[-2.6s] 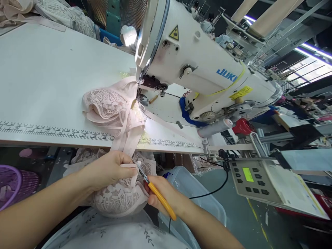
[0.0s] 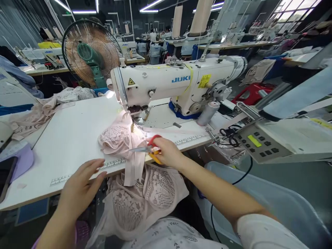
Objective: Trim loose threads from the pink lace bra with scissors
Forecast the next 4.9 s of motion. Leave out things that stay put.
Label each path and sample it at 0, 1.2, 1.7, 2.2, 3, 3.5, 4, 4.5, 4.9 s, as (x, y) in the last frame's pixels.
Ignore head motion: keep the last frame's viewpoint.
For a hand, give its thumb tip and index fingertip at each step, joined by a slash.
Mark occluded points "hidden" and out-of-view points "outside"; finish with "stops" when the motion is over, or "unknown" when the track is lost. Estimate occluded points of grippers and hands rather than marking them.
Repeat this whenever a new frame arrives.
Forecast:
scissors with red and yellow handles: (147, 149) (108, 201) (84, 236) (134, 202) (125, 172) (124, 170) (123, 172) (154, 182) (149, 194)
pink lace bra: (119, 140) (93, 225) (78, 215) (116, 227) (137, 198) (138, 195) (140, 194) (134, 194) (132, 196)
right hand: (153, 152)/(150, 150) (124, 193)/(111, 191) outside (146, 198)/(144, 197) (137, 178)/(141, 171) (134, 176)/(140, 170) (134, 177)/(138, 171) (150, 199)/(158, 187) (145, 210)/(157, 202)

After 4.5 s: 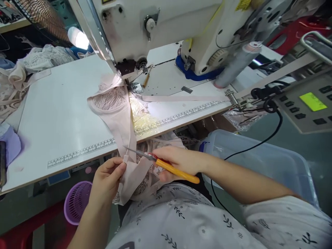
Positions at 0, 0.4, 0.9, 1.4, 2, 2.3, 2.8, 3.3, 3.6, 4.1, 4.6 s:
scissors with red and yellow handles: (157, 161) (151, 171) (149, 171) (145, 171) (197, 143) (174, 157) (154, 173) (162, 173) (173, 163) (173, 152) (166, 152)
pink lace bra: (134, 178) (133, 180) (131, 182) (141, 195) (144, 186) (152, 183) (139, 191) (136, 188) (147, 185) (159, 183) (154, 184)
left hand: (126, 163)/(125, 163) (127, 163)/(125, 167) (126, 163)/(123, 169) (144, 178)/(147, 181) (129, 178)/(131, 178) (138, 178)/(142, 181) (117, 186)/(125, 181) (112, 175)/(111, 159) (134, 165)/(125, 143) (153, 165)/(150, 148) (155, 162)/(160, 171)
right hand: (153, 181)/(161, 166) (149, 187)/(160, 177) (147, 184)/(159, 178) (147, 184)/(158, 172) (189, 148)/(196, 150) (168, 162)/(171, 161) (162, 180)/(154, 175) (169, 179)/(170, 176) (165, 172)/(174, 167) (155, 163)/(158, 155) (150, 165)/(155, 152)

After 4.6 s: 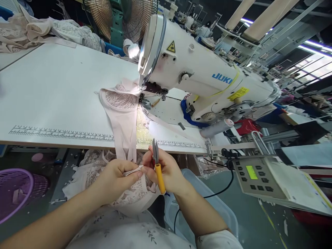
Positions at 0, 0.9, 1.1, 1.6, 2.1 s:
scissors with red and yellow handles: (158, 167) (152, 183) (152, 183) (150, 184) (152, 177)
pink lace bra: (136, 194) (124, 194) (124, 194) (121, 196) (121, 196)
left hand: (144, 172)/(144, 183) (140, 171)/(132, 178) (140, 171)/(133, 178) (138, 171)/(129, 178) (135, 170)/(124, 179)
right hand: (141, 173)/(147, 163) (149, 203)/(157, 190) (149, 204)/(156, 190) (141, 195)/(155, 191) (145, 187)/(154, 187)

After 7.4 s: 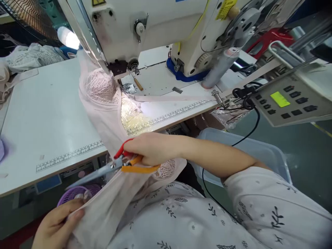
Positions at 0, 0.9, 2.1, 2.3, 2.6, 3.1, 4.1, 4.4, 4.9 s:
scissors with red and yellow handles: (119, 163) (112, 157) (108, 159) (107, 159) (139, 158) (146, 176) (142, 177) (147, 168) (151, 169)
pink lace bra: (109, 207) (131, 183) (133, 181) (134, 181) (126, 181) (122, 186) (124, 187) (127, 185) (129, 192)
right hand: (139, 160)/(135, 162) (126, 162)/(131, 155) (123, 164)/(128, 156) (125, 164)/(127, 157) (137, 181)/(146, 163) (149, 195)/(160, 182) (140, 198)/(154, 184) (144, 186)/(157, 175) (153, 177)/(163, 170)

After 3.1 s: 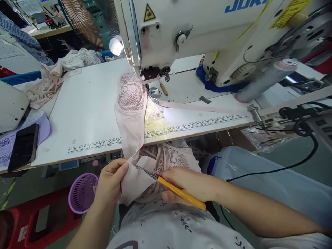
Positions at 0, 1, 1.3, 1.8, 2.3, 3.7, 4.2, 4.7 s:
scissors with red and yellow handles: (160, 180) (156, 180) (162, 172) (169, 174) (206, 148) (175, 175) (177, 175) (198, 167)
pink lace bra: (137, 183) (139, 184) (142, 184) (144, 191) (156, 186) (146, 189) (148, 185) (165, 186)
left hand: (131, 163)/(129, 167) (135, 165)/(132, 173) (137, 168)/(137, 174) (158, 183)/(163, 188) (140, 180)/(141, 184) unknown
right hand: (161, 199)/(175, 190) (152, 199)/(167, 190) (158, 189)/(173, 182) (170, 183)/(181, 179) (200, 154)/(210, 158) (181, 181)/(190, 180) (186, 184)/(190, 180) (183, 174)/(189, 170)

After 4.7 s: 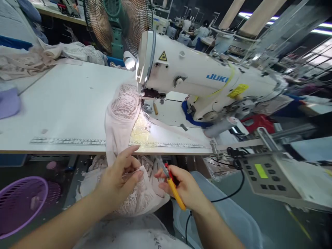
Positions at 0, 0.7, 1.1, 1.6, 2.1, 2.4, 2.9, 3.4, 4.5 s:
scissors with red and yellow handles: (171, 181) (167, 163) (164, 182) (162, 185) (162, 187) (162, 184) (159, 194) (124, 210) (185, 168)
pink lace bra: (140, 195) (144, 195) (137, 197) (135, 198) (135, 198) (135, 198) (127, 193) (106, 198) (127, 194)
left hand: (137, 171)/(139, 148) (151, 172)/(150, 183) (148, 171)/(139, 178) (149, 172)/(141, 178) (150, 175)/(144, 179) (148, 174)/(140, 178) (132, 169)/(129, 174) (108, 178)/(110, 170) (89, 134)/(90, 123)
right hand: (158, 186)/(163, 183) (150, 170)/(154, 165) (173, 201)/(168, 193) (162, 202)/(166, 195) (153, 198)/(166, 195) (155, 191)/(167, 195) (160, 194)/(160, 193) (136, 207)/(132, 202) (182, 171)/(187, 175)

